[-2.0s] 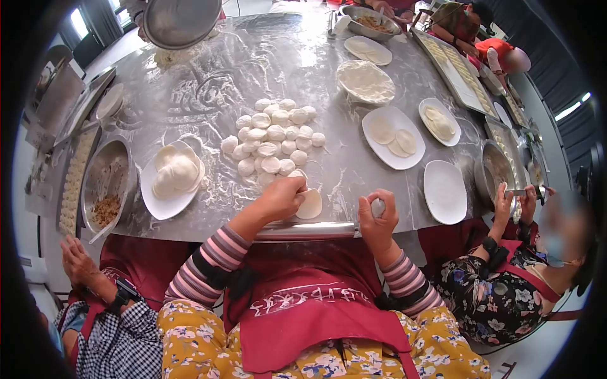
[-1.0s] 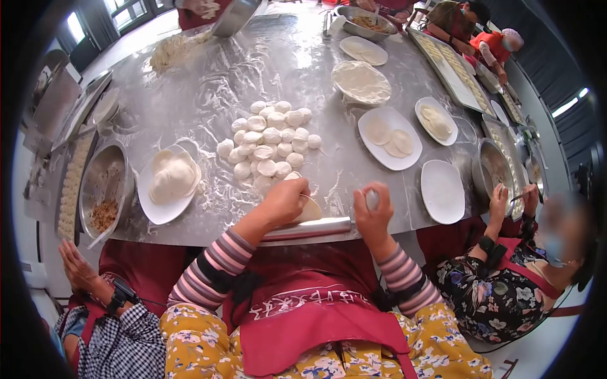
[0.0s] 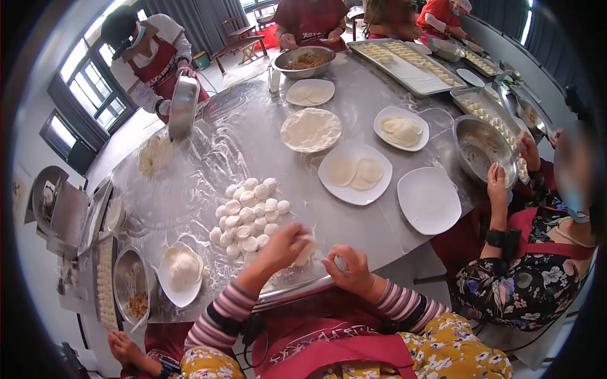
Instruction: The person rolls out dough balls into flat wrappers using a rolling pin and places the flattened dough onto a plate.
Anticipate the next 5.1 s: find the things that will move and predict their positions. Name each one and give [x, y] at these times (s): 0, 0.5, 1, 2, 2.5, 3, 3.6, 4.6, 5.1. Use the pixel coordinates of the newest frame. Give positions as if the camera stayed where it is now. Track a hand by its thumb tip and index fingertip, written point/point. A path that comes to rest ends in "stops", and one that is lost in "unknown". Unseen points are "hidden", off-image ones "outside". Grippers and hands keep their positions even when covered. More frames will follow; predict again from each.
round dough wrapper: [304, 251] [357, 176] stops
left hand: [307, 241]/[305, 236] [284, 209]/[284, 199] [287, 263]/[286, 258] [280, 266]/[279, 266] [285, 264]/[284, 262] [284, 265]/[283, 263] [283, 264]/[282, 261] [287, 258]/[286, 256] [287, 258]/[287, 256]
right hand: [325, 260]/[332, 252] [324, 258]/[331, 251] [318, 254]/[324, 248] [322, 249]/[327, 245] [321, 248]/[325, 245] [320, 250]/[323, 247] [322, 252]/[328, 247] [319, 246]/[325, 241] [318, 246]/[323, 239]

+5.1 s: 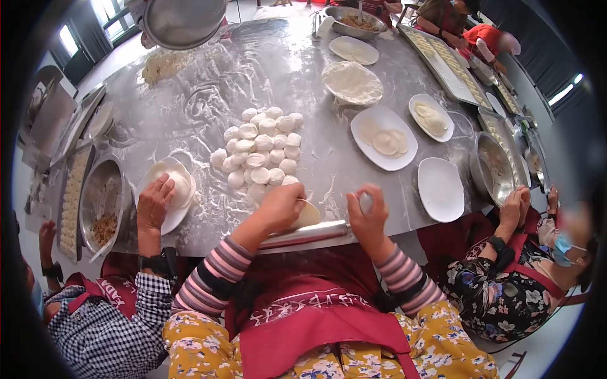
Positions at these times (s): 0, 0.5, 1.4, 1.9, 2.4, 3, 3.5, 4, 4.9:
metal rolling pin with handle: [305, 234] [306, 225] [313, 220] [310, 216] stops
round dough wrapper: [304, 214] [301, 211] [393, 141] [393, 141] [393, 141] [393, 141] [387, 141] [388, 137] [389, 129]
left hand: [302, 202]/[301, 199] [300, 209]/[295, 207] [308, 239]/[308, 218] [307, 232]/[305, 213] stops
right hand: [348, 195]/[359, 189] [343, 184]/[354, 179] [355, 194]/[369, 178] unknown

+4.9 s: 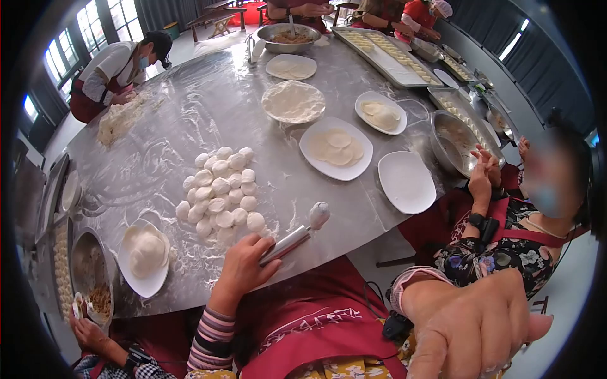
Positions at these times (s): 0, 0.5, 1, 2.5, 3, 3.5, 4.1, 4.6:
metal rolling pin with handle: [282, 246] [282, 246] [276, 252] [267, 249] [266, 247] [264, 246] [272, 260] [273, 258]
round dough wrapper: [255, 222] [255, 222] [255, 222] hidden hidden [267, 230] [273, 239] [276, 235]
left hand: [279, 262]/[273, 243] [278, 262]/[273, 245] [277, 261]/[273, 247] [266, 233]/[264, 230] [268, 231]/[267, 229] [264, 231]/[262, 228] [266, 237]/[263, 233] [269, 232]/[265, 230]
right hand: [557, 323]/[498, 357] [558, 323]/[502, 352] [324, 203]/[326, 189] [286, 191]/[293, 185] [286, 189]/[294, 182] [281, 184]/[288, 179] [302, 205]/[310, 202] [302, 206]/[309, 201]

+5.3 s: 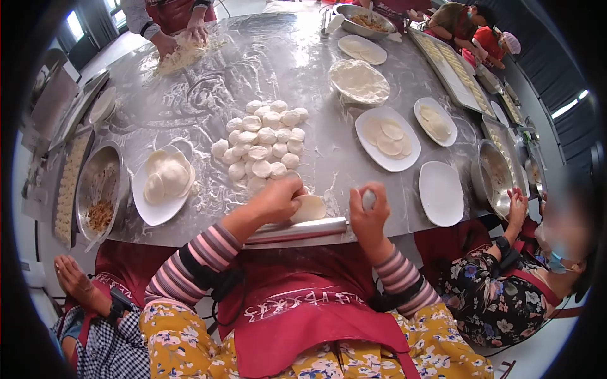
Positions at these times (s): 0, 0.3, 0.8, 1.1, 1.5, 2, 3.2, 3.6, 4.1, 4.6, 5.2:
metal rolling pin with handle: [302, 228] [303, 208] [325, 226] [321, 227] [309, 225] [301, 230] [300, 223] [299, 235] [296, 235] [297, 235] [300, 227]
round dough wrapper: [308, 208] [304, 192] [359, 173] [395, 146] stops
pile of floured dough balls: [262, 141] [262, 141] [262, 141] [262, 141] [263, 143] [266, 143] [270, 154] stops
left hand: [302, 200]/[300, 198] [309, 191]/[302, 192] [370, 161]/[368, 160] [312, 93]/[310, 93] [254, 102]/[247, 96] [320, 162]/[323, 142] [298, 207]/[296, 203] [283, 208]/[281, 203] [287, 212]/[282, 207] [287, 210]/[284, 206] [294, 207]/[290, 208]
right hand: [353, 189]/[364, 187] [338, 156]/[348, 152] [355, 201]/[369, 193] [352, 205]/[366, 198] [350, 200]/[364, 195] [352, 195]/[364, 192] [350, 176]/[360, 175] [354, 194]/[365, 192] [354, 194]/[366, 193] [353, 196]/[366, 191] [352, 183]/[363, 179]

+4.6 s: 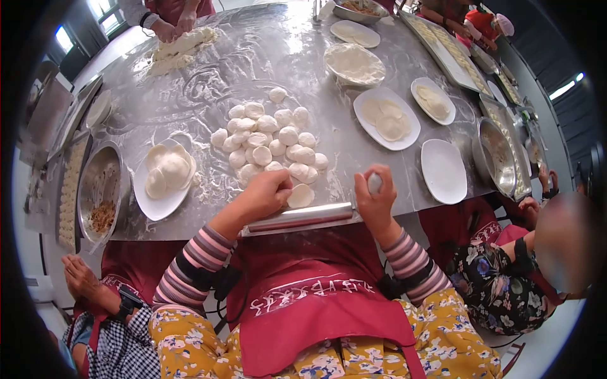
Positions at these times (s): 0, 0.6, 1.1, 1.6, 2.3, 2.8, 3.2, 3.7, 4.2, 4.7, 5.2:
metal rolling pin with handle: [302, 217] [304, 209] [305, 211] [305, 215] [303, 197] [301, 200] [303, 221] [311, 219] [309, 219] [311, 218] [315, 216]
round dough wrapper: [301, 196] [302, 193] [304, 195] [304, 196] [299, 186] [297, 187] [297, 191] [266, 182] [267, 187] [327, 139] [387, 119]
left hand: [291, 193]/[287, 190] [297, 190]/[293, 191] [297, 193]/[293, 192] [294, 191]/[293, 190] [301, 184]/[297, 181] [292, 186]/[293, 182] [293, 188]/[290, 184] [275, 174]/[279, 170] [273, 183]/[278, 176] [343, 130]/[349, 127] [303, 185]/[309, 175]
right hand: [356, 175]/[368, 168] [353, 161]/[365, 157] [356, 167]/[367, 164] [358, 171]/[369, 170] [346, 147]/[356, 144] [347, 148]/[358, 146] [360, 185]/[369, 182] [356, 177]/[367, 174] stops

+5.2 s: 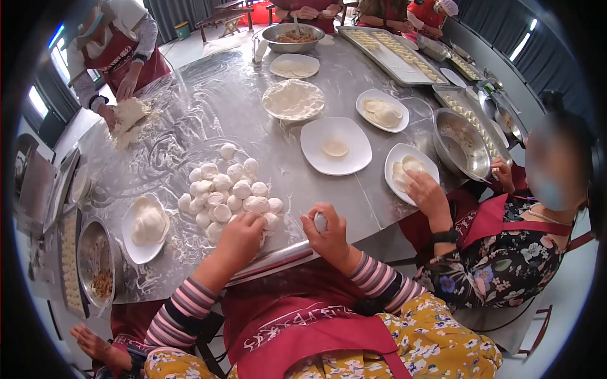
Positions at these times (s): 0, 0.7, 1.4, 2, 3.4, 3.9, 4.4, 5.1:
round dough wrapper: hidden [253, 234] [256, 246] [254, 245] [262, 243] stops
left hand: [259, 234]/[263, 223] [254, 234]/[249, 223] [254, 242]/[254, 238] stops

